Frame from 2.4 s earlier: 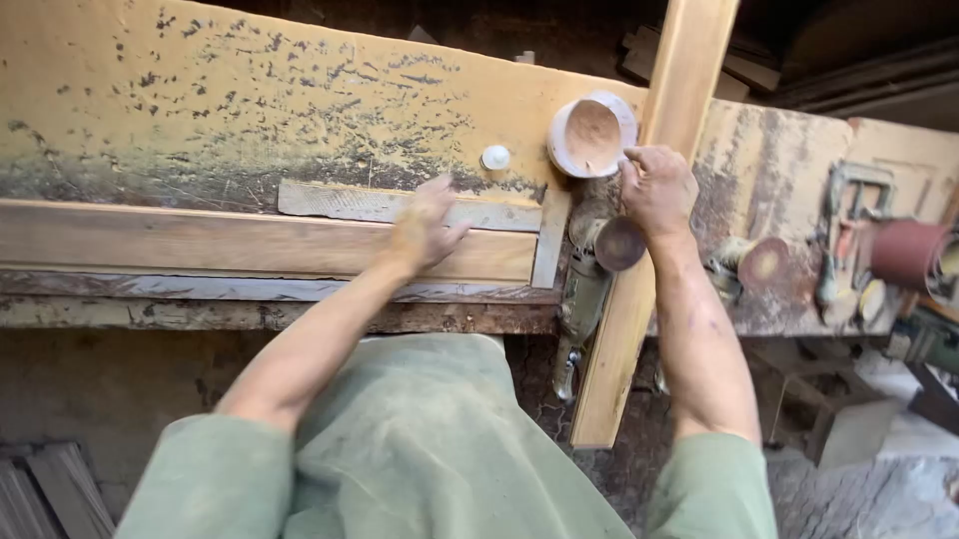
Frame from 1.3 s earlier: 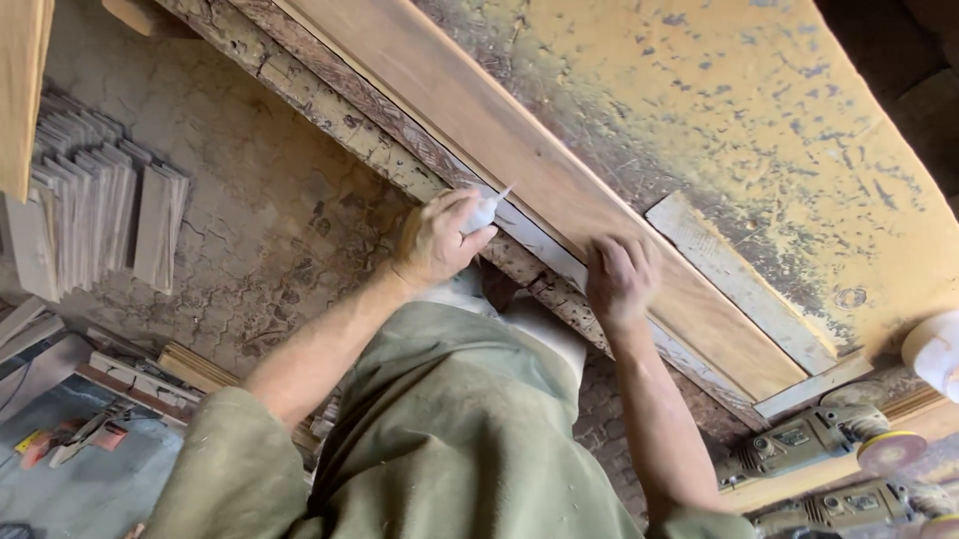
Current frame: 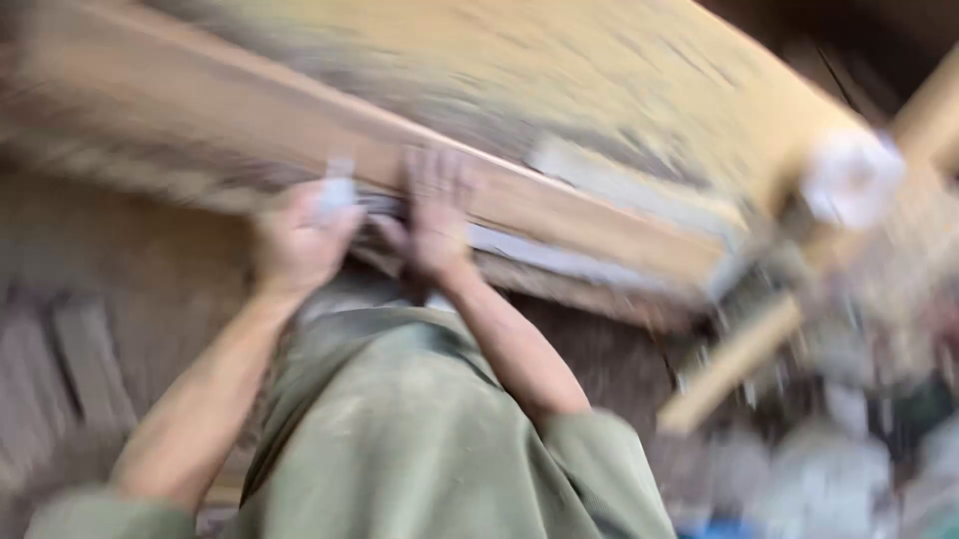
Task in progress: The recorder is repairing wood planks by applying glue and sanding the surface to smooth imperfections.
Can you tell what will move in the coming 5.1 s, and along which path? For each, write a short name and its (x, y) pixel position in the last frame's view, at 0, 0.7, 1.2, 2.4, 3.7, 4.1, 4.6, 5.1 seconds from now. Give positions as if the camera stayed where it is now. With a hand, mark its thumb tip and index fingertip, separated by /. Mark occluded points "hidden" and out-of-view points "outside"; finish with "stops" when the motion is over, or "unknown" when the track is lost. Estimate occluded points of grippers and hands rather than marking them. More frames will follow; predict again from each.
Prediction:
small white glue bottle: (336, 196) (545, 316) (582, 343) (499, 322) (296, 239) (324, 228) (325, 227) (117, 269)
round sanding disc: hidden hidden (821, 240) (651, 255) (475, 207) (502, 207) (505, 202) (299, 167)
left hand: (359, 210)/(336, 198) (529, 314)/(524, 291) (566, 334)/(554, 315) (493, 301)/(482, 293) (345, 233)/(331, 239) (364, 224)/(346, 245) (363, 222)/(348, 242) (213, 255)/(208, 258)
right hand: (377, 221)/(409, 155) (729, 210)/(768, 212) (781, 249)/(790, 238) (597, 280)/(642, 242) (478, 214)/(462, 193) (495, 225)/(489, 193) (509, 222)/(490, 190) (323, 189)/(282, 160)

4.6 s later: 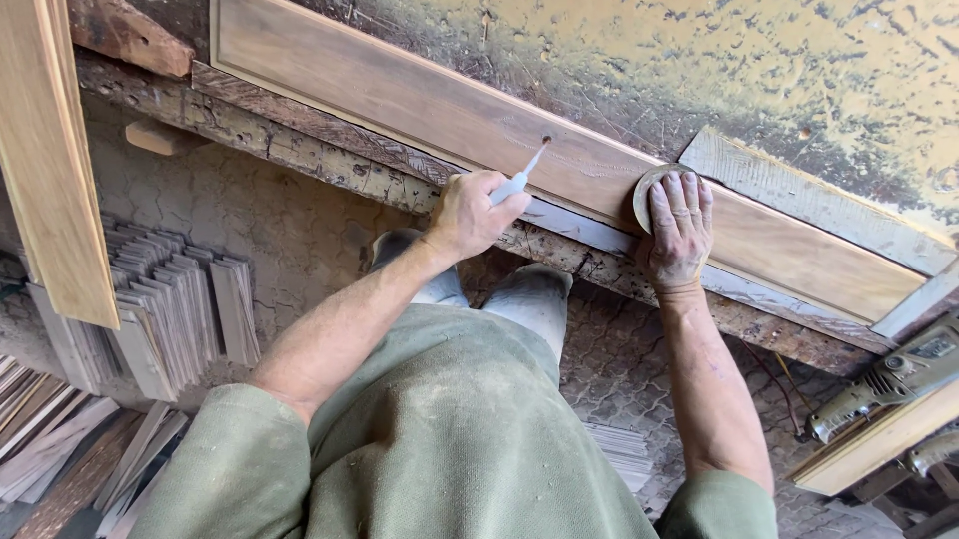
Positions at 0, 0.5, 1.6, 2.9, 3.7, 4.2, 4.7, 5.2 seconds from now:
small white glue bottle: (509, 187) (378, 195) (514, 180) (692, 227) outside stops
round sanding disc: (664, 198) (475, 132) (724, 193) (926, 258) (946, 409) outside stops
left hand: (522, 193)/(501, 211) (396, 199)/(388, 202) (525, 190)/(505, 199) (691, 249)/(702, 208) (923, 220)/(953, 189) (809, 353)/(816, 324) (607, 354)/(583, 329) (637, 384)/(616, 375)
right hand: (662, 220)/(651, 182) (489, 157)/(460, 122) (709, 202)/(721, 169) (889, 266)/(916, 251) (935, 436)/(919, 428) (923, 371)/outside outside (903, 381)/(936, 377)

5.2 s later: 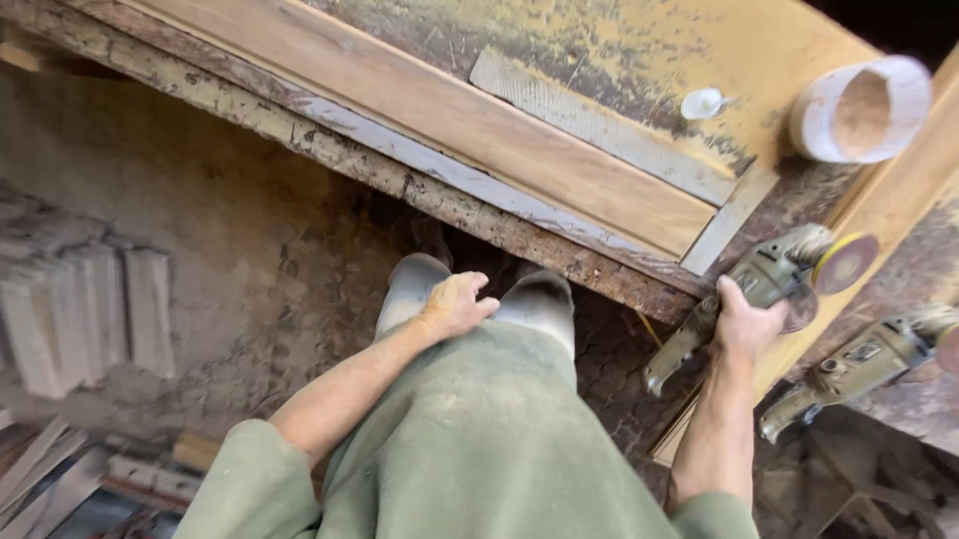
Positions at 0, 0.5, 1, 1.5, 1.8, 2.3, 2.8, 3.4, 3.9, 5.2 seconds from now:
olive angle grinder with sanding pad: (749, 289) (509, 289) (362, 251) (605, 265) (436, 181) (629, 254) (616, 245) (645, 269) (494, 227) (477, 195)
left hand: (489, 301)/(475, 299) (444, 347)/(461, 308) (363, 345)/(365, 330) (538, 321)/(515, 320) (415, 265)/(426, 296) (570, 311)/(549, 313) (556, 305)/(536, 310) (576, 320)/(551, 316) (450, 302)/(442, 321) (434, 261)/(424, 271)
right hand: (726, 283)/(762, 281) (478, 305)/(501, 268) (335, 271)/(358, 249) (588, 266)/(591, 254) (402, 203)/(427, 184) (612, 258)/(613, 252) (585, 243)/(590, 230) (621, 266)/(625, 258) (460, 249)/(485, 232) (451, 200)/(469, 193)

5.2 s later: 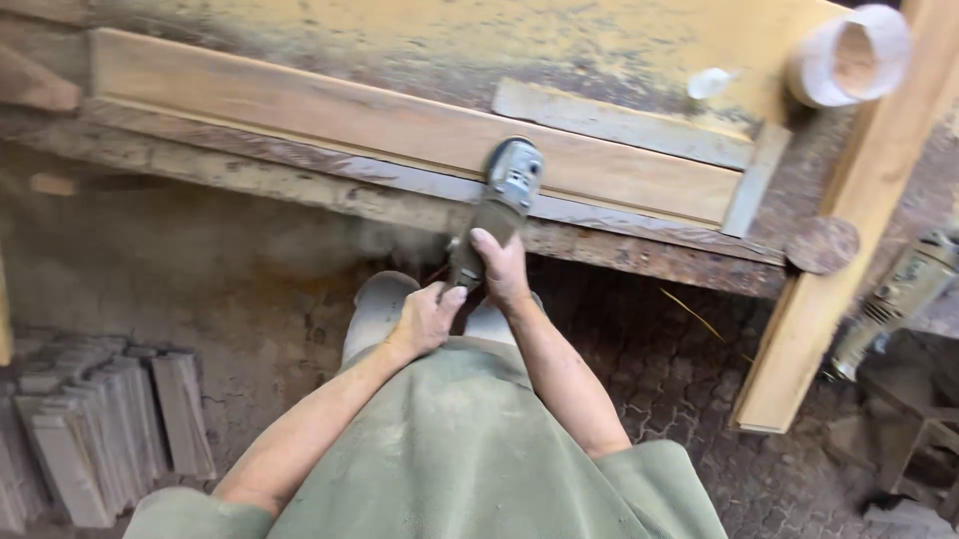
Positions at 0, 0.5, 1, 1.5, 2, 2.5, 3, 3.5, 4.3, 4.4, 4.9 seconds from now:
olive angle grinder with sanding pad: (494, 222) (651, 228) (360, 144) (188, 120) (209, 142) (292, 160) (511, 179) (166, 140) (362, 183) (294, 179) (193, 198)
left hand: (465, 292)/(453, 305) (607, 281)/(580, 282) (336, 222)/(340, 246) (201, 204)/(228, 228) (215, 229)/(240, 258) (289, 248)/(298, 278) (450, 234)/(449, 254) (193, 224)/(229, 259) (327, 259)/(332, 288) (291, 267)/(303, 293) (214, 275)/(247, 309)
right hand: (471, 231)/(484, 223) (650, 230)/(637, 222) (344, 162)/(355, 150) (168, 147)/(183, 127) (171, 162)/(197, 142) (253, 178)/(281, 160) (515, 184)/(508, 185) (144, 167)/(157, 142) (335, 202)/(354, 187) (255, 197)/(273, 176) (147, 219)/(193, 202)

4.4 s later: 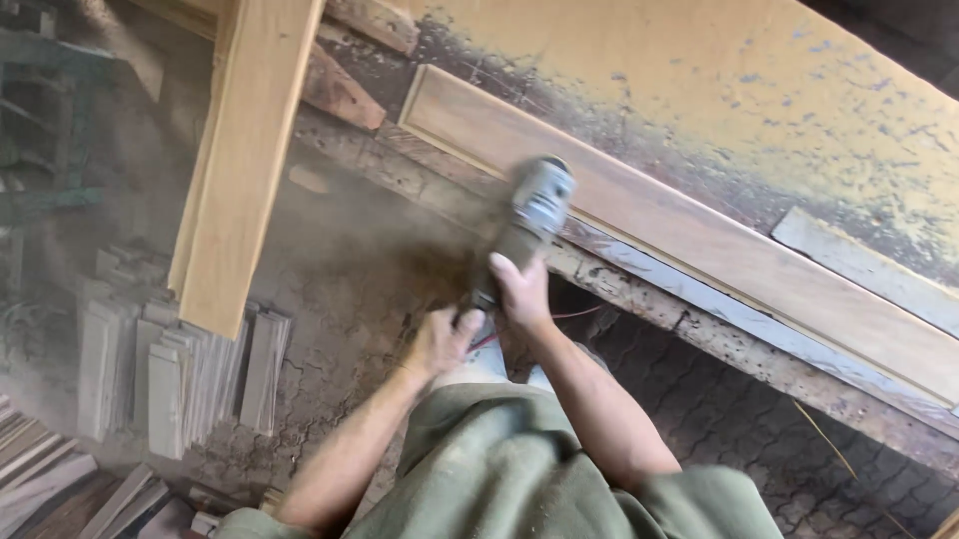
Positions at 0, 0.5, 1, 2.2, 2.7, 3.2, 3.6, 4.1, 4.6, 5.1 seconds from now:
olive angle grinder with sanding pad: (518, 243) (437, 243) (935, 537) (384, 221) (855, 522) outside outside outside (949, 448) (949, 448)
long pale wooden plank: (689, 240) (689, 240) (689, 240) (689, 240) (689, 240) (689, 240) (689, 240) (689, 240) (575, 165) (599, 196)
left hand: (479, 320)/(469, 340) (425, 314)/(426, 345) (745, 477)/(698, 461) (375, 288)/(404, 328) (669, 461)/(641, 460) outside outside/(761, 518) (502, 394)/(489, 370) (548, 157)/(540, 106) (564, 196)/(536, 167)
right hand: (490, 257)/(505, 236) (398, 250)/(425, 234) (776, 422)/(755, 412) (343, 233)/(365, 216) (722, 420)/(716, 395) outside/(869, 536) (880, 502)/(896, 485) (893, 422)/outside (798, 411)/(860, 434) (631, 291)/(614, 280)

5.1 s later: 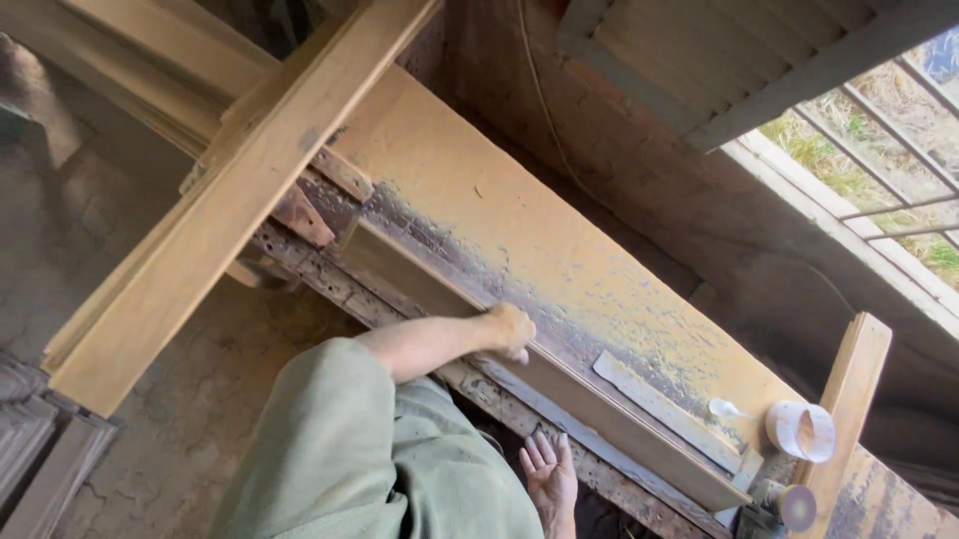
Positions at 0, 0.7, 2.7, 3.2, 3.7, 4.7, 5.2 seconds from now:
long pale wooden plank: (539, 367) (455, 295) (329, 201) hidden hidden hidden (653, 325)
long golden wooden plank: (839, 427) (839, 427) (839, 427) (839, 427) outside outside (702, 361)
left hand: (527, 361)/(507, 340) (396, 369)/(390, 334) (356, 226)/(313, 204) (385, 221)/(377, 216) (611, 450)/(612, 421) (680, 526)/(660, 496) (841, 361)/(816, 345)
right hand: (569, 441)/(554, 434) (485, 366)/(494, 354) (602, 533)/outside outside outside outside outside

